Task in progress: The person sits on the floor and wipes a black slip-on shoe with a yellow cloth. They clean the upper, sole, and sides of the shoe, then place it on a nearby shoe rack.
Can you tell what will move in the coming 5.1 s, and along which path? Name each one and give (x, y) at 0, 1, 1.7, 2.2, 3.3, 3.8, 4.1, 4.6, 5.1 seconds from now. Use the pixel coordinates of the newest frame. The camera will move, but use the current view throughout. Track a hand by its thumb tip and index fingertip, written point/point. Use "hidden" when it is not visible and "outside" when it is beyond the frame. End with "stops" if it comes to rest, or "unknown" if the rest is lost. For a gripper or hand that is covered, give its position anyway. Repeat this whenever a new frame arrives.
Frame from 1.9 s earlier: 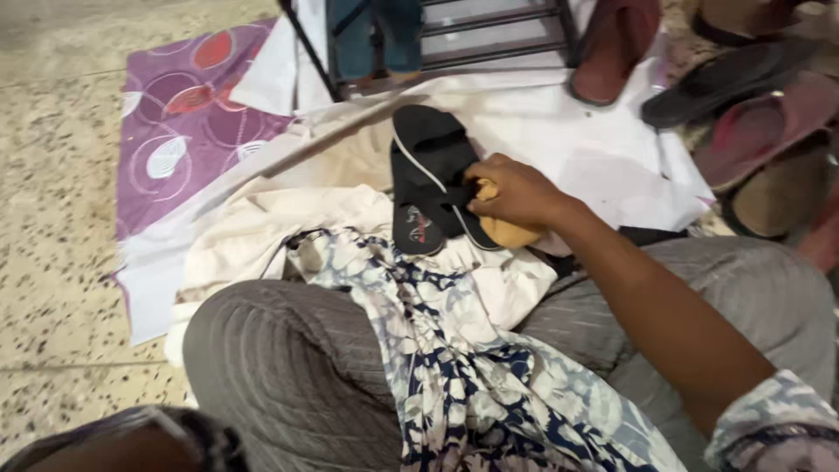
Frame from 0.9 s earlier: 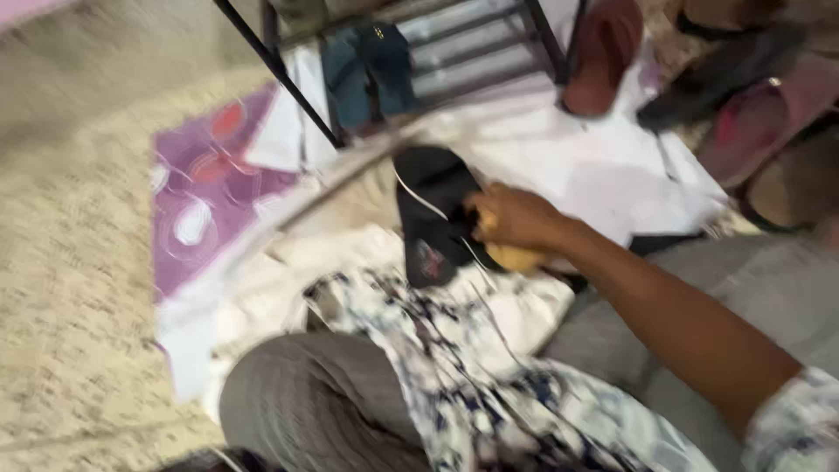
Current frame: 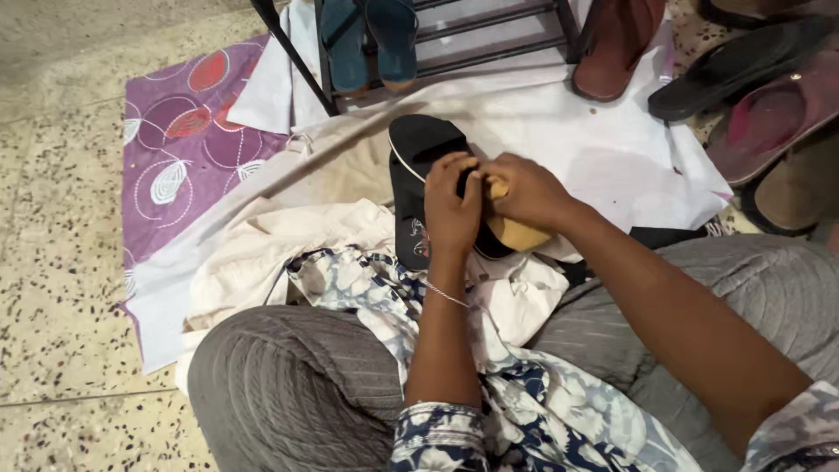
yellow cloth: (513, 223) (504, 198) (496, 181) (502, 185) (490, 197) (508, 203) (502, 203) (497, 199) (505, 181)
left hand: (474, 171)/(470, 158) (450, 168)/(452, 167) (451, 180)/(451, 162) (452, 178)/(454, 170) (460, 176)/(454, 167) (459, 171)/(456, 173) (460, 169)/(460, 176) (462, 161)/(451, 175) (476, 173)/(460, 167)
right hand: (486, 208)/(477, 177) (481, 180)/(480, 159) (478, 161)/(480, 139) (487, 165)/(485, 140) (473, 188)/(465, 165) (486, 187)/(474, 157) (485, 194)/(469, 162) (490, 174)/(479, 152) (499, 158)/(497, 136)

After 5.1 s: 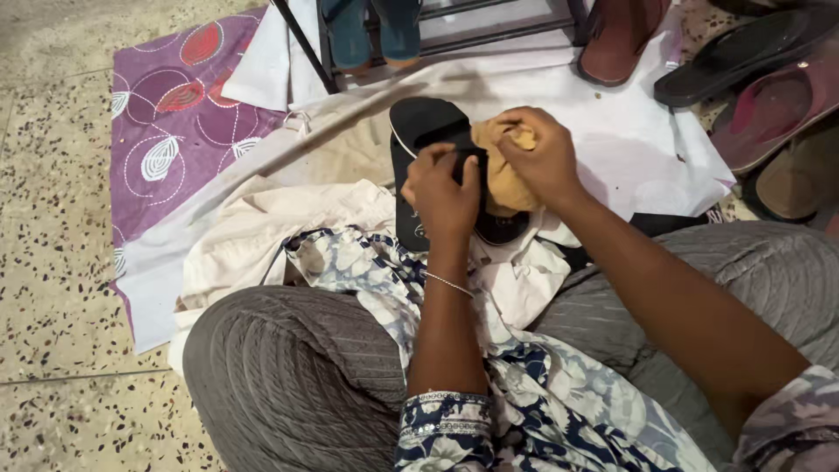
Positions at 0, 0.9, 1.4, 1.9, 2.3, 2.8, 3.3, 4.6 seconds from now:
black sandal with white-edged sole: (454, 157) (451, 156) (450, 157) (439, 154) stops
left hand: (475, 158)/(458, 151) (469, 176)/(459, 157) (475, 183)/(445, 172) (464, 158)/(451, 161) (453, 154)/(453, 164) (466, 163)/(463, 168) (473, 167)/(464, 158) (471, 169)/(462, 158)
right hand: (499, 143)/(497, 120) (494, 165)/(485, 139) (488, 169)/(480, 143) (481, 176)/(469, 145) (492, 184)/(462, 152) (508, 146)/(501, 122) (480, 174)/(466, 145) (491, 163)/(478, 150)

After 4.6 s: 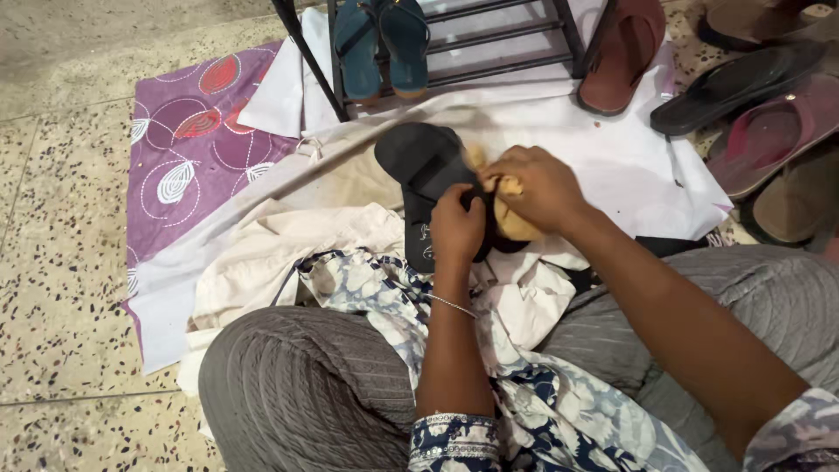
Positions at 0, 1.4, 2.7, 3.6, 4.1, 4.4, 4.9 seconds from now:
black sandal with white-edged sole: (446, 181) (448, 176) (434, 157) (442, 152) (453, 154) (461, 157) (460, 152)
yellow cloth: (509, 205) (509, 209) (542, 147) (507, 162) (525, 151) (481, 168) (522, 154)
left hand: (478, 196)/(469, 185) (478, 185)/(475, 174) (396, 173)/(404, 126) (415, 170)/(457, 162) (422, 176)/(453, 137) (431, 178)/(468, 173) (433, 169)/(466, 130)
right hand: (498, 191)/(485, 178) (495, 193)/(484, 162) (527, 123)/(553, 89) (492, 159)/(492, 120) (516, 134)/(525, 95) (481, 172)/(470, 153) (510, 134)/(509, 106)

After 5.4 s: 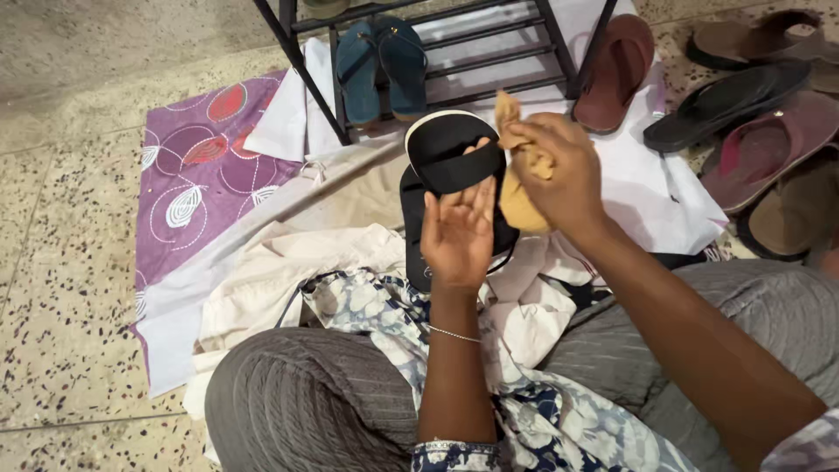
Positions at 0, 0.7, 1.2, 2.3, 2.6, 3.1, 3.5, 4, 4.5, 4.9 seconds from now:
black sandal with white-edged sole: (459, 177) (472, 175) (474, 178) (482, 184) (474, 188) (455, 207) (469, 214) (479, 218) (477, 231) (475, 234)
yellow cloth: (526, 173) (534, 173) (542, 169) (555, 155) (544, 189) (507, 235) (536, 231) (521, 213) (510, 226) (501, 250)
left hand: (427, 196)/(470, 162) (436, 193)/(484, 171) (439, 200)/(482, 169) (452, 196)/(497, 181) (429, 196)/(485, 212) (416, 197)/(437, 182) (450, 185)/(459, 183) (472, 199)/(472, 192) (467, 214)/(471, 216) (457, 211)/(469, 220)
right hand: (511, 158)/(506, 124) (520, 156)/(519, 123) (523, 149)/(522, 120) (541, 130)/(543, 97) (506, 188)/(507, 130) (480, 236)/(469, 203) (506, 216)/(490, 192) (498, 187)/(488, 168) (487, 203)/(480, 186) (483, 219)/(482, 200)

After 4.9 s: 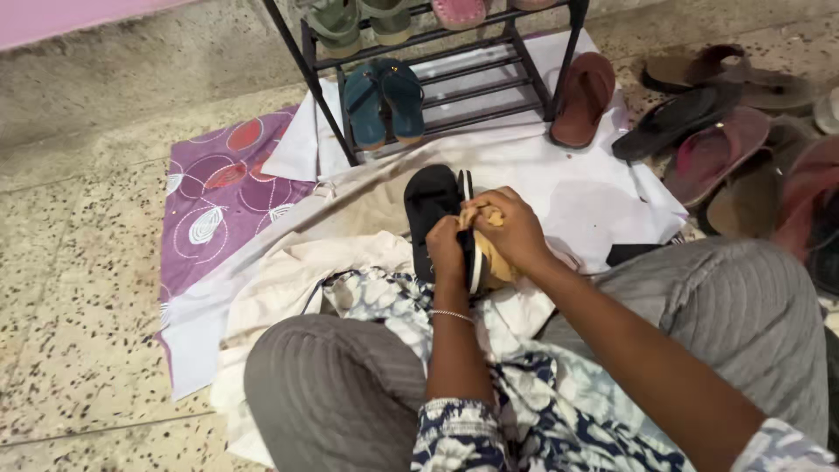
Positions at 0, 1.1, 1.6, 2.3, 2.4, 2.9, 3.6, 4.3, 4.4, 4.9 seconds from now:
black sandal with white-edged sole: (469, 236) (471, 227) (475, 239) (482, 216) (482, 213) (473, 167) (474, 197) (467, 193) (474, 191) (479, 192)
yellow cloth: (492, 245) (503, 236) (506, 249) (510, 237) (511, 231) (505, 197) (508, 230) (510, 215) (509, 219) (514, 206)
left hand: (453, 219)/(464, 227) (469, 218)/(466, 225) (473, 232)/(472, 235) (478, 227)/(480, 225) (479, 213)/(481, 213) (474, 166)/(473, 167) (454, 193)/(458, 189) (463, 203)/(442, 190) (467, 203)/(450, 185) (464, 203)/(457, 185)
right hand: (476, 220)/(474, 204) (495, 208)/(493, 204) (498, 224)/(496, 222) (506, 209)/(506, 206) (507, 198)/(505, 195) (503, 165)/(503, 155) (493, 199)/(493, 181) (515, 170)/(504, 172) (499, 181)/(496, 175) (513, 171)/(512, 164)

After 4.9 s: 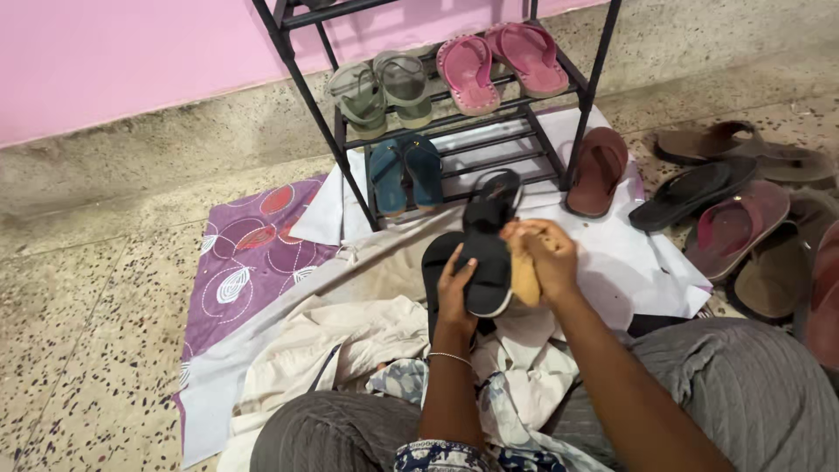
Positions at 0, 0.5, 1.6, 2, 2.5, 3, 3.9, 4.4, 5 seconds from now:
black sandal with white-edged sole: (488, 252) (468, 247) (458, 252) (453, 255) (451, 252) (474, 253) (495, 255) (497, 268) (477, 240)
yellow cloth: (523, 267) (513, 281) (508, 282) (508, 282) (468, 273) (505, 262) (542, 239) (524, 243) (521, 248)
left hand: (473, 262)/(467, 243) (454, 262)/(445, 246) (422, 259)/(440, 245) (422, 262)/(444, 246) (425, 255)/(459, 238) (456, 253)/(461, 234) (480, 259)/(485, 239) (494, 268)/(500, 247) (453, 251)/(464, 234)
right hand: (522, 233)/(521, 226) (503, 254)/(500, 246) (492, 257)/(489, 252) (501, 249)/(499, 243) (472, 261)/(463, 234) (500, 253)/(509, 231) (539, 228)/(546, 207) (527, 230)/(531, 214) (530, 233)/(521, 228)

